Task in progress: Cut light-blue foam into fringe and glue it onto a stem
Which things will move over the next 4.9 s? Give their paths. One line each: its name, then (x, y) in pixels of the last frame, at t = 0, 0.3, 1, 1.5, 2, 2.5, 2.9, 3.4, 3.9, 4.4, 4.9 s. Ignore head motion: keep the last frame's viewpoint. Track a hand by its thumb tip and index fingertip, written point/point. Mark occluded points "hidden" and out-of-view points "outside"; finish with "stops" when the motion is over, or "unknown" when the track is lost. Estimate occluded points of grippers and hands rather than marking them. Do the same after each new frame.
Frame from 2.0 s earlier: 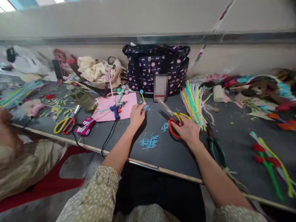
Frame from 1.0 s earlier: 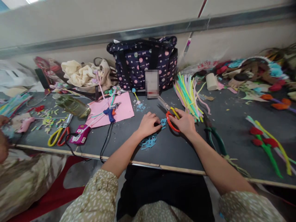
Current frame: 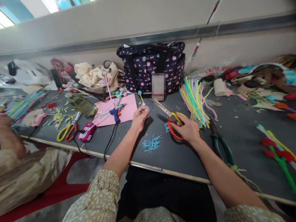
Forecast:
scissors with red and yellow handles: (172, 118) (166, 122) (166, 122) (165, 122) (165, 123) (167, 119) (166, 121) stops
right hand: (171, 122)/(174, 116) (167, 127)/(169, 119) (167, 128)/(169, 119) (166, 127)/(168, 120) (166, 128)/(168, 121) (166, 126)/(172, 118) (166, 127)/(170, 119) (167, 126)/(171, 119) (166, 128)/(169, 119) stops

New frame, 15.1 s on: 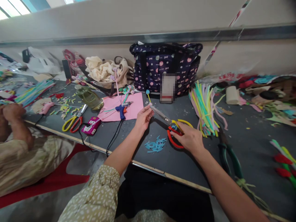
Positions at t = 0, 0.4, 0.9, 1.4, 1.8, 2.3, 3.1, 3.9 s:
scissors with red and yellow handles: (171, 124) (171, 124) (171, 124) (174, 122) (174, 122) (182, 119) (184, 118) (184, 117)
small light-blue foam strip: (151, 106) (151, 106) (152, 107) (153, 107) (153, 107) (158, 112) (164, 125) hidden
left hand: (152, 109)/(150, 107) (153, 109)/(150, 107) (153, 109)/(150, 107) (152, 109)/(150, 107) (151, 108)/(149, 106) (158, 115)/(157, 112) (164, 128)/(165, 127) (169, 132)/(170, 132)
right hand: (172, 131)/(176, 122) (172, 131)/(175, 123) (172, 131)/(175, 124) (173, 130)/(179, 121) (175, 128)/(181, 121) (180, 125)/(187, 118) (183, 122)/(188, 117) (182, 122)/(188, 116)

